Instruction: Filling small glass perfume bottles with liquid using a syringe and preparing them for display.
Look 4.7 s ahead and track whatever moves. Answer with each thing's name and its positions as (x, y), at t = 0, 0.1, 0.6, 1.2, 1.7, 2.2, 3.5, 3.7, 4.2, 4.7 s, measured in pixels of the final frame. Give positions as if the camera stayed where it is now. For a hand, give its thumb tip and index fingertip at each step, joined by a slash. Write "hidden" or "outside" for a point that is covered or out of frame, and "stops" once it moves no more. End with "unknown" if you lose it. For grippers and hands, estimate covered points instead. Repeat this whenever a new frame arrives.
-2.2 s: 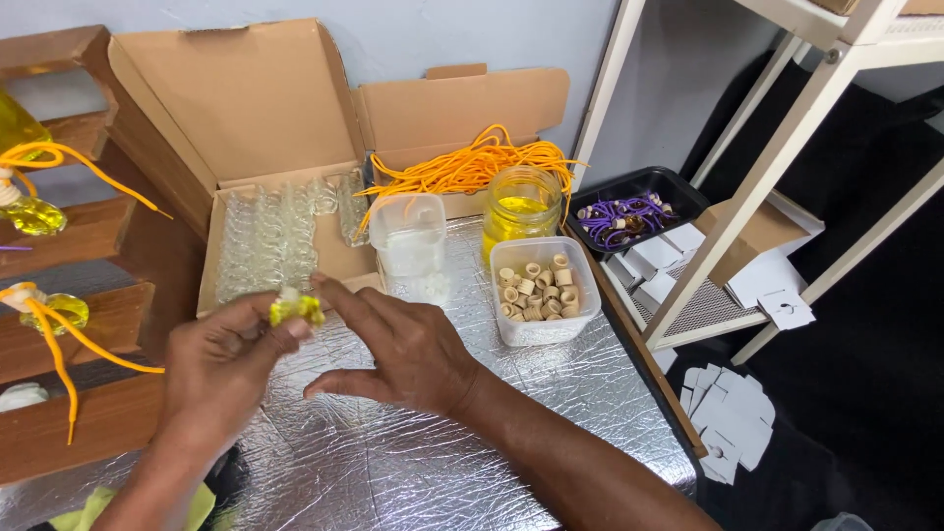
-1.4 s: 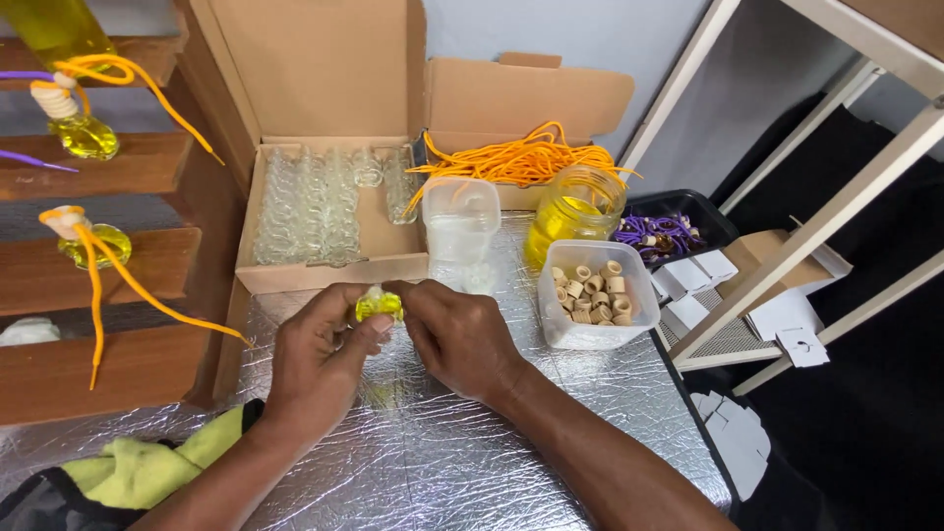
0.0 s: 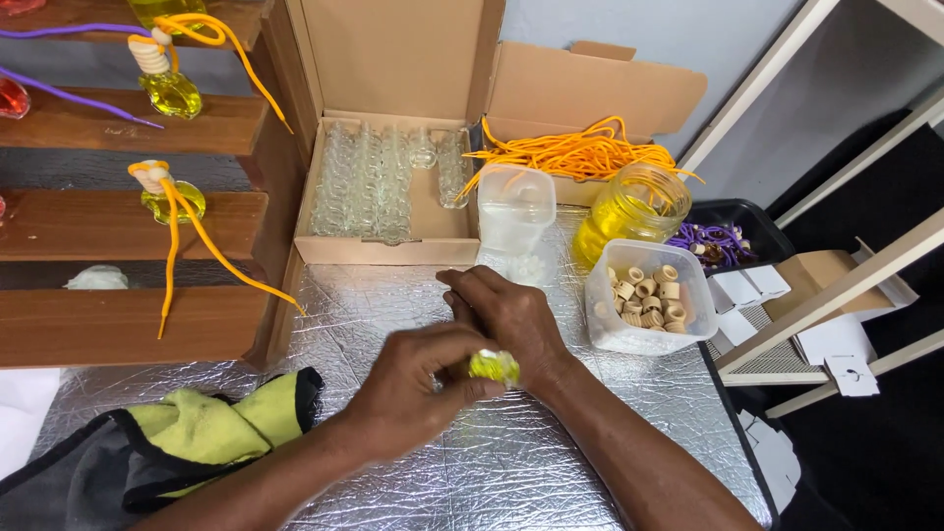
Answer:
small glass bottle of yellow liquid: (494, 367) (467, 328) (508, 400) (500, 379) (504, 392) (499, 385) (490, 366) (510, 425) (497, 393) (487, 369)
left hand: (501, 389)/(507, 364) (480, 347)/(475, 321) (515, 430)/(520, 400) (513, 402)/(514, 369) (515, 419)/(517, 380) (511, 405)/(511, 374) (501, 385)/(501, 353) (526, 453)/(528, 416) (510, 424)/(509, 387) (497, 392)/(500, 357)
right hand: (453, 297)/(442, 278) (449, 314)/(440, 275) (455, 295)/(443, 276) (453, 297)/(442, 277) (450, 299)/(441, 277) (452, 302)/(441, 283) (456, 307)/(439, 286) (446, 303)/(436, 285) (446, 306)/(439, 289) (451, 318)/(438, 290)

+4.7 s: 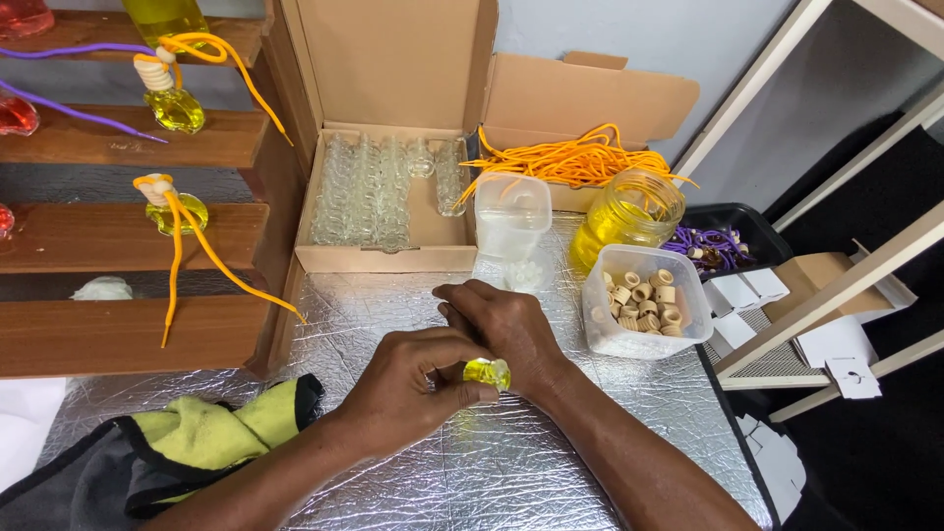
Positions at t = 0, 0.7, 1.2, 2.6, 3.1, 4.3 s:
small glass bottle of yellow liquid: (487, 373) (493, 383) (493, 389) (490, 380) (488, 379) (421, 296)
left hand: (496, 395)/(499, 361) (504, 403)/(506, 365) (505, 406)/(507, 373) (500, 400)/(504, 375) (499, 398)/(502, 377) (419, 320)/(416, 267)
right hand: (451, 324)/(438, 297) (458, 332)/(435, 300) (475, 306)/(447, 269) (620, 299)/(611, 277) (632, 275)/(628, 266) (636, 235)/(649, 219)

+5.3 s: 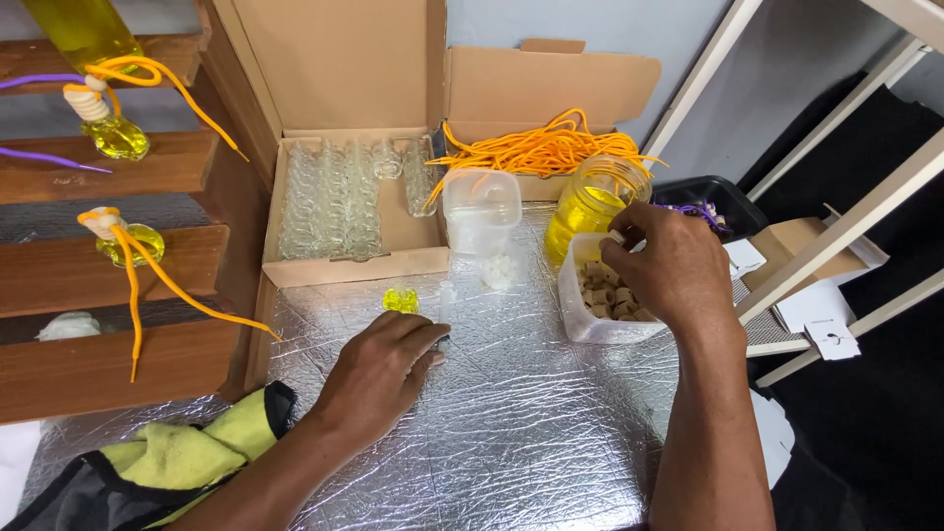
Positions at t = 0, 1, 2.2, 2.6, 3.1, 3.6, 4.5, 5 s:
clear plastic syringe: (444, 316) (465, 315) (478, 196) (471, 218) stops
wooden bottle cap: (615, 237) (510, 279) hidden hidden hidden hidden hidden hidden
left hand: (435, 359)/(449, 330) (438, 335)/(445, 319) (448, 347)/(459, 316) (438, 348)/(466, 327) (451, 348)/(467, 330) stops
right hand: (602, 241)/(613, 224) (508, 257)/(507, 261) (481, 190)/(488, 188) (603, 171)/(566, 159) (614, 187)/(608, 195) (602, 271)/(591, 275) (580, 278)/(602, 290) (589, 282)/(600, 293)

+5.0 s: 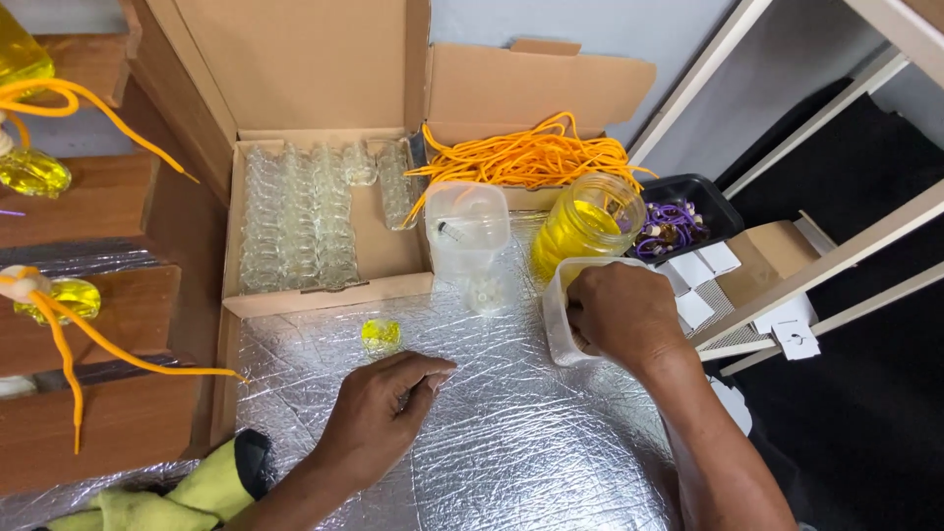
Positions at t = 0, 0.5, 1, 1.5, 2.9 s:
left hand: (435, 382)/(455, 363) (432, 382)/(455, 363) (434, 384)/(456, 362) (432, 384)/(456, 363) (446, 411)/(454, 395)
right hand: (577, 306)/(587, 315) (596, 291)/(592, 286) (506, 361)/(537, 373) (541, 351)/(532, 384) (478, 155)/(443, 145)

